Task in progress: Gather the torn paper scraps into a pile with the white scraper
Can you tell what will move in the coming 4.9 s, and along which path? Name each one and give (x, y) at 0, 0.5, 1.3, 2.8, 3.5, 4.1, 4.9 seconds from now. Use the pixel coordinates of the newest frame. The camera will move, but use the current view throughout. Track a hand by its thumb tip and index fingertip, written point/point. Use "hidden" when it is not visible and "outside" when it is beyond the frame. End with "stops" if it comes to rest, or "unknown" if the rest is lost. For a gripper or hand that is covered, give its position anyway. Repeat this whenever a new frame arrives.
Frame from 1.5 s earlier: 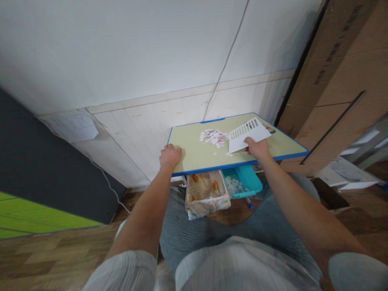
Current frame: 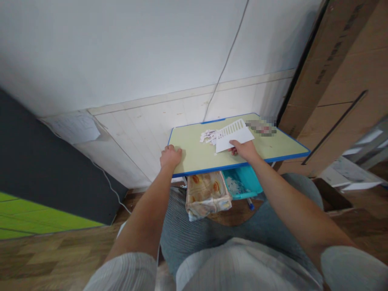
white slotted plastic scraper: (233, 135) (235, 136) (234, 137) (253, 140) (260, 140) stops
left hand: (179, 149)/(174, 149) (178, 149)/(173, 146) (208, 155)/(211, 155) (181, 149)/(175, 146) stops
right hand: (228, 142)/(230, 141) (230, 143)/(231, 143) (230, 144)/(232, 145) (250, 144)/(252, 143) (254, 147)/(258, 146) (256, 146)/(258, 145) (257, 145)/(260, 143)

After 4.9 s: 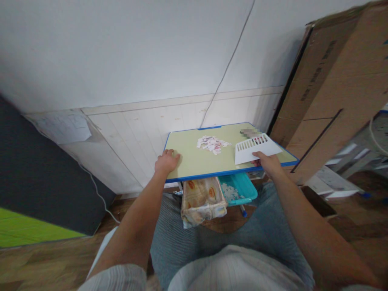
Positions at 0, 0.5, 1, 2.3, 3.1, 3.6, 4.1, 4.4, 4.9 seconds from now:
white slotted plastic scraper: (256, 148) (258, 148) (257, 149) (207, 146) (202, 142) (201, 144) (207, 156) (220, 149) (214, 152)
right hand: (252, 153)/(255, 151) (254, 153)/(257, 151) (255, 153)/(256, 150) (212, 150)/(211, 149) (209, 144)/(210, 143) (207, 145)/(210, 144) (213, 158)/(211, 158) (225, 152)/(229, 153) (218, 153)/(222, 155)

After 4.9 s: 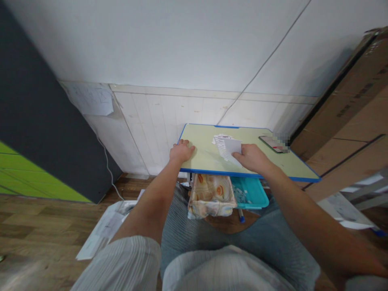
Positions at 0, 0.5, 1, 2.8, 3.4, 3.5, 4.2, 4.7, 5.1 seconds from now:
white slotted plastic scraper: (230, 150) (231, 153) (227, 150) (245, 144) (262, 151) (259, 151) (268, 135) (264, 134) (257, 136)
left hand: (194, 147)/(188, 143) (193, 147)/(188, 143) (194, 147)/(188, 143) (192, 147)/(188, 143) (191, 146)/(186, 143) (191, 146)/(186, 143) (195, 139)/(193, 136) (201, 134)/(201, 133) (199, 133)/(197, 133)
right hand: (235, 153)/(237, 155) (234, 155)/(236, 159) (231, 152)/(233, 155) (237, 150)/(239, 154) (255, 155)/(255, 157) (254, 155)/(255, 157) (259, 140)/(262, 140) (255, 138)/(258, 145) (250, 138)/(252, 145)

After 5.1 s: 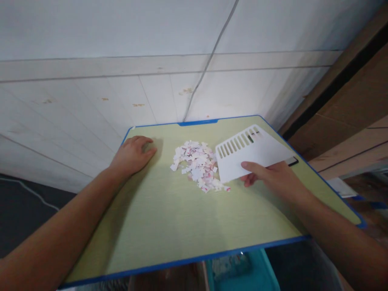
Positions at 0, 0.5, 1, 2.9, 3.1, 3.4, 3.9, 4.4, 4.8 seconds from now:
white slotted plastic scraper: (252, 152) (267, 181) (275, 173) hidden (294, 195) (289, 202) (290, 199) (291, 201) (289, 198)
left hand: (155, 147)/(154, 144) (163, 147)/(164, 140) (161, 147)/(162, 140) (164, 149)/(165, 143) stops
right hand: (239, 160)/(245, 169) (253, 184)/(260, 201) (256, 185)/(261, 201) unknown

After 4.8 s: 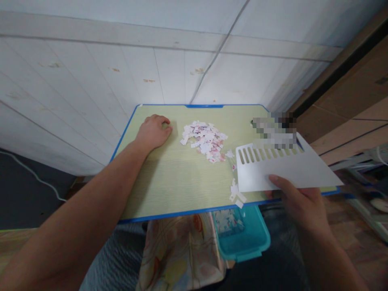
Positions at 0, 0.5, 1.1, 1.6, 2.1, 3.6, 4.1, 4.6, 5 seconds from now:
right hand: (269, 174)/(276, 191) (269, 177)/(278, 195) (268, 175)/(277, 193) (265, 176)/(273, 193) (261, 179)/(270, 193) (269, 174)/(274, 183) (271, 173)/(277, 182) unknown

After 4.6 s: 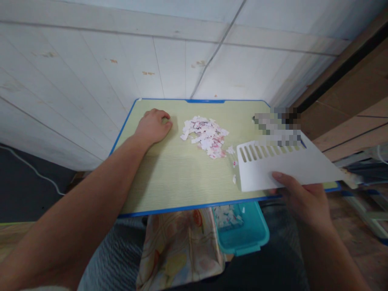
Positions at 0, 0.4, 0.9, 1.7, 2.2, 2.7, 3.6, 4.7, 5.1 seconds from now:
white slotted plastic scraper: (286, 158) (285, 157) (280, 146) (274, 131) (265, 140) (266, 135) hidden (272, 160) (275, 161)

